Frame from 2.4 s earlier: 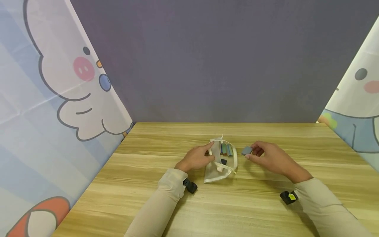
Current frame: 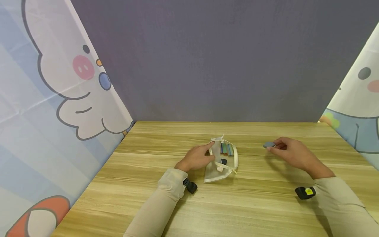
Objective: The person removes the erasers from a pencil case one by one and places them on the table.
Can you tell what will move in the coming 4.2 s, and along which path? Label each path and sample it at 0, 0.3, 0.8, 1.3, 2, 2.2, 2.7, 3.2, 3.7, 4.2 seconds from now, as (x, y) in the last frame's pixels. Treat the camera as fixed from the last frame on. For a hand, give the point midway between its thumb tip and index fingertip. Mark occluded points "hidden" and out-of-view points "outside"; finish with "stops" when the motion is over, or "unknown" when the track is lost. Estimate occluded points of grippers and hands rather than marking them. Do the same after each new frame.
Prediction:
grey-blue eraser: (269, 145) (273, 144) (277, 146) (282, 147) (282, 149) (281, 149) (280, 148) (279, 147) (278, 148) (277, 151)
right hand: (274, 148) (278, 148) (284, 149) (289, 151) (291, 154) (290, 155) (289, 158) (289, 157) stops

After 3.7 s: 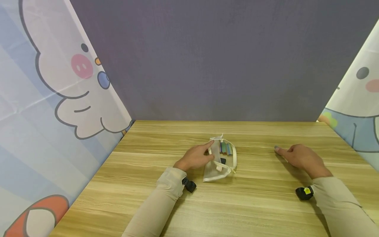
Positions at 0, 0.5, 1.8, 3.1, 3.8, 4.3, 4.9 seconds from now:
right hand: (286, 155) (287, 155) (271, 153) (237, 155) (228, 158) (225, 160) (223, 159)

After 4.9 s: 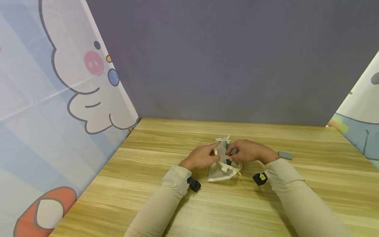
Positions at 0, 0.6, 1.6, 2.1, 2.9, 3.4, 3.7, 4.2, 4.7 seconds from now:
right hand: (229, 159) (230, 162) (231, 165) (231, 166) (232, 167) (232, 167) (233, 166) (237, 165) (240, 162)

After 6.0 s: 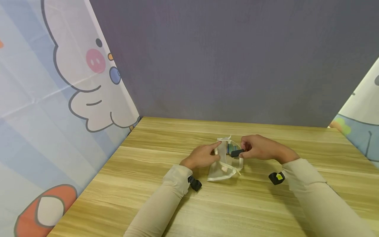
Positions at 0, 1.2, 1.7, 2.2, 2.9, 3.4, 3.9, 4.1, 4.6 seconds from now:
black eraser: (237, 153) (245, 150) (251, 151) (257, 151) (267, 148) (268, 150) (269, 152) stops
right hand: (244, 156) (254, 154) (259, 155) (267, 155) (278, 153) (278, 154) (279, 156) stops

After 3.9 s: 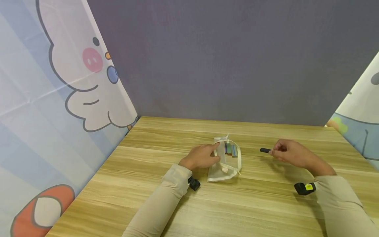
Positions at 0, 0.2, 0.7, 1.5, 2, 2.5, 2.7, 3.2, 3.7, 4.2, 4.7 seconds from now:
black eraser: (266, 151) (267, 151) (268, 152) (269, 151) (269, 153) (270, 155) (270, 156) (271, 156) (272, 156) (275, 162) (275, 162)
right hand: (277, 155) (276, 156) (277, 157) (279, 156) (279, 157) (280, 159) (281, 159) (282, 161) (283, 160) (285, 160) (281, 157)

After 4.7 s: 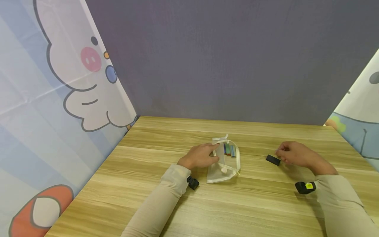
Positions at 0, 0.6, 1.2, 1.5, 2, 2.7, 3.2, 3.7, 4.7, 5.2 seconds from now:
right hand: (280, 156) (273, 154) (263, 153) (258, 153) (249, 155) (236, 156) stops

